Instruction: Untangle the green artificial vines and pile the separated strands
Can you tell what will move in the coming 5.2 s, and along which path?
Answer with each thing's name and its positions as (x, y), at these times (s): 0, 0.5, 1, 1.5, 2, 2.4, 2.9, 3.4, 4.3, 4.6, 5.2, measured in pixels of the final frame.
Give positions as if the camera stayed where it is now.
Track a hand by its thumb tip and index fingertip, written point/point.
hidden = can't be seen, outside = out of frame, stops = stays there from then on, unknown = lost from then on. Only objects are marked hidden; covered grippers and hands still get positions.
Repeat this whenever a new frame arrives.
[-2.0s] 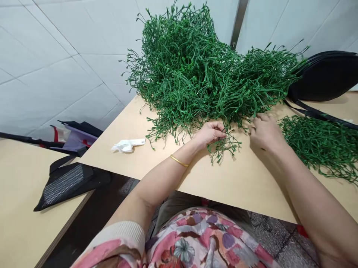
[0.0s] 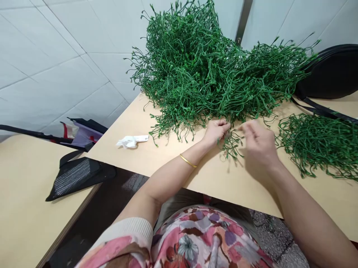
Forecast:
small tangle of green vines: (230, 143) (222, 147) (228, 149) (224, 147) (228, 141) (226, 144) (229, 156) (225, 156) (236, 139) (231, 142) (230, 149)
left hand: (232, 123)/(226, 128) (236, 131)/(229, 132) (237, 132)/(230, 136) (235, 128)/(227, 133) (231, 122)/(225, 127) (229, 128)/(226, 126) (228, 137)/(221, 139) (226, 119)/(223, 124) (233, 138)/(234, 137) (231, 134)/(227, 138) (231, 142)/(234, 144)
right hand: (243, 128)/(238, 135) (228, 135)/(226, 133) (231, 138)/(226, 138) (233, 135)/(232, 141) (246, 125)/(242, 135) (248, 125)/(246, 131) (299, 120)/(319, 122) (220, 168)/(219, 149) unknown

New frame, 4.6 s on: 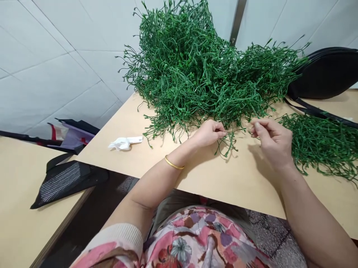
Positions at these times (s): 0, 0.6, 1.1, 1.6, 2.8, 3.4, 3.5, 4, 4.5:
small tangle of green vines: (227, 143) (226, 150) (226, 143) (225, 151) (227, 141) (229, 143) (230, 142) (231, 144) (229, 137)
left hand: (227, 135)/(223, 139) (227, 143)/(230, 145) (227, 136)/(228, 137) (228, 141)/(226, 144) (224, 133)/(221, 136) (227, 135)/(226, 138) (227, 135)/(227, 138) (225, 138)/(228, 139) (225, 131)/(223, 136)
right hand: (253, 127)/(248, 126) (231, 144)/(229, 143) (243, 131)/(238, 130) (232, 144)/(228, 144) (251, 145)/(255, 153) (228, 134)/(229, 133) (230, 132)/(233, 134) (232, 136)/(237, 143) (248, 138)/(247, 148)

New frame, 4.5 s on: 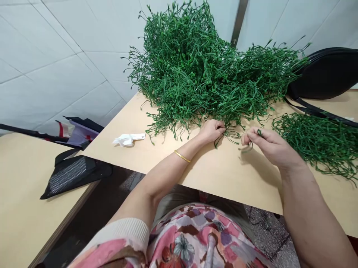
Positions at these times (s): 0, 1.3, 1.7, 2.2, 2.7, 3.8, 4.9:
small tangle of green vines: (228, 136) (226, 133) (234, 133) (229, 138) (232, 137) (231, 140) (212, 144)
left hand: (225, 130)/(223, 134) (227, 125)/(222, 131) (229, 125)/(223, 132) (235, 130)/(228, 135) (235, 130)/(227, 135) (236, 129)/(234, 137) (220, 117)/(220, 120)
right hand: (245, 135)/(245, 145) (233, 145)/(239, 150) (245, 131)/(248, 133) (227, 138)/(226, 139) (229, 138)/(240, 148) (258, 135)/(256, 136) (217, 135)/(221, 136)

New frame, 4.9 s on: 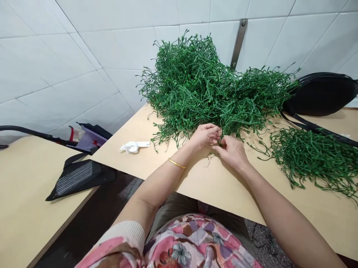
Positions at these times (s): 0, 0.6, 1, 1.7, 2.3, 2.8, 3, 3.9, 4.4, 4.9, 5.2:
branching tangle of green vines: hidden hidden (227, 134) (231, 145) (229, 150) (228, 165) (225, 164) (219, 170) (233, 172) (233, 173) (236, 169)
left hand: (220, 129)/(220, 132) (219, 135)/(217, 133) (223, 128)/(221, 132) (227, 131)/(223, 132) (241, 133)/(238, 132) (228, 121)/(232, 117) (229, 123)/(232, 119) (230, 186)/(230, 190) (242, 191)/(236, 194) (231, 178)/(229, 180) (232, 175)/(231, 174)
right hand: (217, 146)/(221, 147) (218, 145)/(219, 137) (223, 140)/(227, 133) (235, 155)/(238, 154) (230, 162)/(233, 169) (242, 186)/(247, 185) (239, 184)/(244, 176) (245, 194)/(239, 190) (241, 190)/(237, 180) (256, 186)/(249, 181) (236, 182)/(234, 175)

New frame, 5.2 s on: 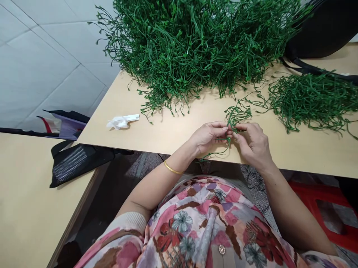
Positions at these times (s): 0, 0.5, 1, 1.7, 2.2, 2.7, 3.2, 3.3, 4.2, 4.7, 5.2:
branching tangle of green vines: (234, 123) (237, 124) (231, 119) (229, 118) (228, 116) (228, 116) (228, 118) (228, 118) (231, 119) (230, 122) (220, 111)
left hand: (230, 129)/(230, 128) (232, 127)/(226, 129) (230, 123)/(222, 126) (230, 123)/(223, 125) (231, 122)/(223, 125) (228, 123)/(223, 124) (228, 122)/(222, 123) (228, 122)/(223, 123) (234, 120)/(224, 127) (236, 119)/(225, 129) (227, 108)/(218, 122)
right hand: (235, 135)/(232, 129) (226, 138)/(225, 135) (224, 134)/(223, 137) (227, 135)/(231, 138) (229, 131)/(229, 131) (224, 133)/(225, 131) (237, 123)/(228, 128) (237, 123)/(230, 128) (227, 132)/(227, 139) (229, 139)/(232, 149) (233, 152)/(232, 159)

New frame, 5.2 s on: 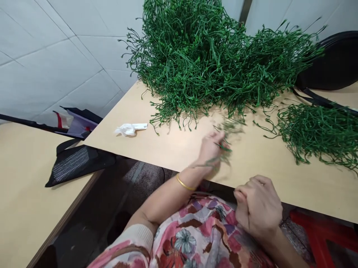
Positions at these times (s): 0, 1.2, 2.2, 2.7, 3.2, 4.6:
branching tangle of green vines: (228, 134) (236, 140) (237, 138) (236, 139) (228, 136) (229, 137)
left hand: (236, 132)/(225, 143) (235, 145)/(229, 146) (235, 148)/(227, 144) (236, 146)/(230, 146) (227, 138)/(224, 139) (228, 138)/(223, 141)
right hand: (240, 181)/(238, 188) (244, 153)/(237, 152) (245, 151)/(236, 143) (243, 149)/(233, 144) (240, 150)/(232, 145) (232, 148)/(226, 146)

